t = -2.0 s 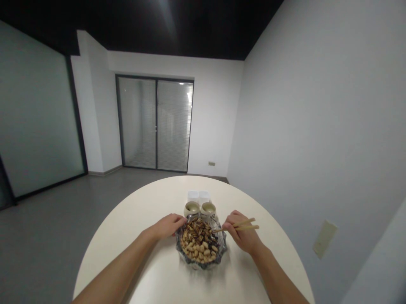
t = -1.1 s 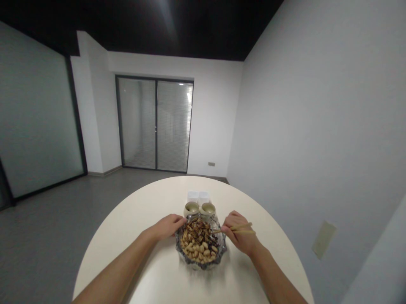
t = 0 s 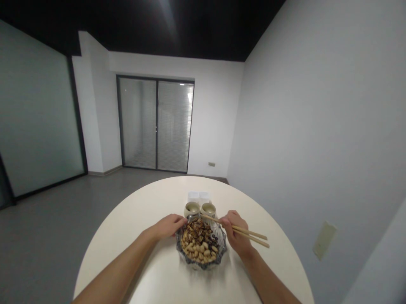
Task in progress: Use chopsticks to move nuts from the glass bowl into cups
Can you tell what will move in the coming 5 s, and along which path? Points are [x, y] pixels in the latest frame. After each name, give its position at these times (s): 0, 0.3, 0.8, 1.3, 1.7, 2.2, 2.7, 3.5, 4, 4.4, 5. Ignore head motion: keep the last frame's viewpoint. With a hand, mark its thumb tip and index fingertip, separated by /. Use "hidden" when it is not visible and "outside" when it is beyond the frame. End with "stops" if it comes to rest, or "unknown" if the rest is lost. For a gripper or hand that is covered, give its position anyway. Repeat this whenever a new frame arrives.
pair of wooden chopsticks: [231, 226] [225, 219] [223, 217] [227, 217] [238, 223] [237, 225] [235, 224] [230, 221] [233, 219] stops
right hand: [224, 219]/[221, 228] [218, 211]/[213, 216] [215, 210]/[210, 214] [221, 209]/[215, 215] [236, 212]/[230, 225] [228, 215]/[227, 228] [227, 215]/[227, 229] [223, 213]/[218, 219] [231, 212]/[223, 221] stops

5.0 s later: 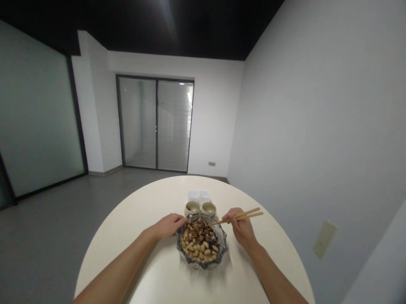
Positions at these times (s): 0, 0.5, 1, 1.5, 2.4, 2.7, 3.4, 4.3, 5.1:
pair of wooden chopsticks: [235, 219] [236, 218] [236, 217] [225, 214] [237, 220] [236, 220] stops
right hand: [228, 212]/[223, 220] [232, 210]/[225, 219] [232, 210]/[226, 218] [217, 208]/[212, 213] [232, 211]/[227, 224] [232, 211]/[226, 222] [233, 212]/[227, 224] [230, 213]/[223, 223] [229, 213]/[223, 222]

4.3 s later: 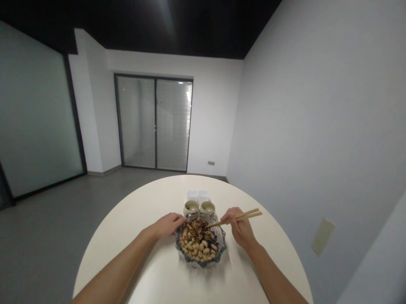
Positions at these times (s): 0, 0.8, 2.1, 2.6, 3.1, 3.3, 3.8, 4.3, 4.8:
pair of wooden chopsticks: [233, 220] [232, 220] [236, 209] [226, 214] [226, 218] [226, 219] [225, 219] stops
right hand: [229, 212]/[222, 222] [228, 211]/[222, 221] [244, 200]/[232, 207] [230, 204]/[220, 215] [227, 208]/[218, 220] [225, 209]/[217, 221] stops

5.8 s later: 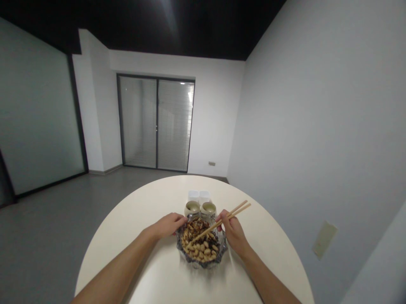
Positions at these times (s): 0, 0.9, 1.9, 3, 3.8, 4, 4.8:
pair of wooden chopsticks: [219, 223] [221, 221] [221, 222] [224, 220] [221, 224] [222, 223] [226, 208]
right hand: [222, 211]/[216, 222] [222, 210]/[215, 221] [222, 210]/[216, 222] [225, 209]/[218, 221] [220, 213]/[215, 226] [220, 213]/[215, 226] [225, 201]/[217, 208]

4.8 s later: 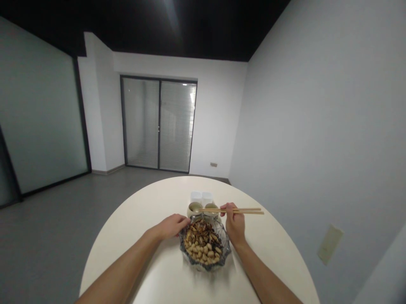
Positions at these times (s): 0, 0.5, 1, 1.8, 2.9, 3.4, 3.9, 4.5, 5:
pair of wooden chopsticks: [230, 210] [235, 212] [244, 215] [236, 219] [236, 219] [236, 221] [242, 221] [234, 217] [240, 218]
glass bowl of mixed nuts: [204, 243] [205, 244] [194, 247] [189, 251] [189, 251] [189, 251] [190, 250] [197, 248] [200, 246]
left hand: [191, 219]/[186, 231] [191, 223]/[188, 231] [181, 224]/[184, 227] [181, 225]/[179, 230] [181, 224]/[178, 230] [182, 224]/[178, 230] [183, 223]/[180, 230] [187, 223]/[186, 229] [189, 221]/[189, 225]
right hand: [229, 203]/[221, 210] [234, 203]/[226, 211] [235, 212]/[236, 214] [226, 219]/[225, 220] [224, 219]/[224, 219] [225, 220]/[223, 220] [230, 218]/[227, 217] [221, 211]/[220, 212] [229, 216]/[228, 219]

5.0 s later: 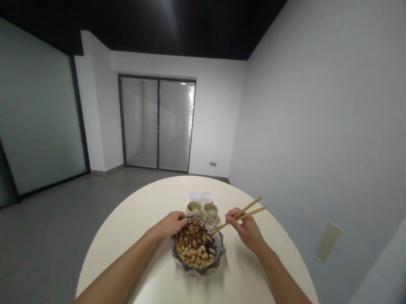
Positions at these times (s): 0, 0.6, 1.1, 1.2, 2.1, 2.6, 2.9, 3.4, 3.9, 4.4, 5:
pair of wooden chopsticks: [237, 218] [232, 226] [230, 233] [229, 233] [224, 214] [235, 222] [233, 224] [232, 228] [229, 232] [230, 230] [229, 229]
right hand: [226, 215]/[226, 219] [218, 228]/[217, 229] [215, 234]/[211, 236] [215, 234]/[210, 236] [211, 209]/[210, 209] [222, 220]/[221, 222] [220, 223]/[220, 225] [218, 230]/[215, 231] [216, 232]/[214, 235] stops

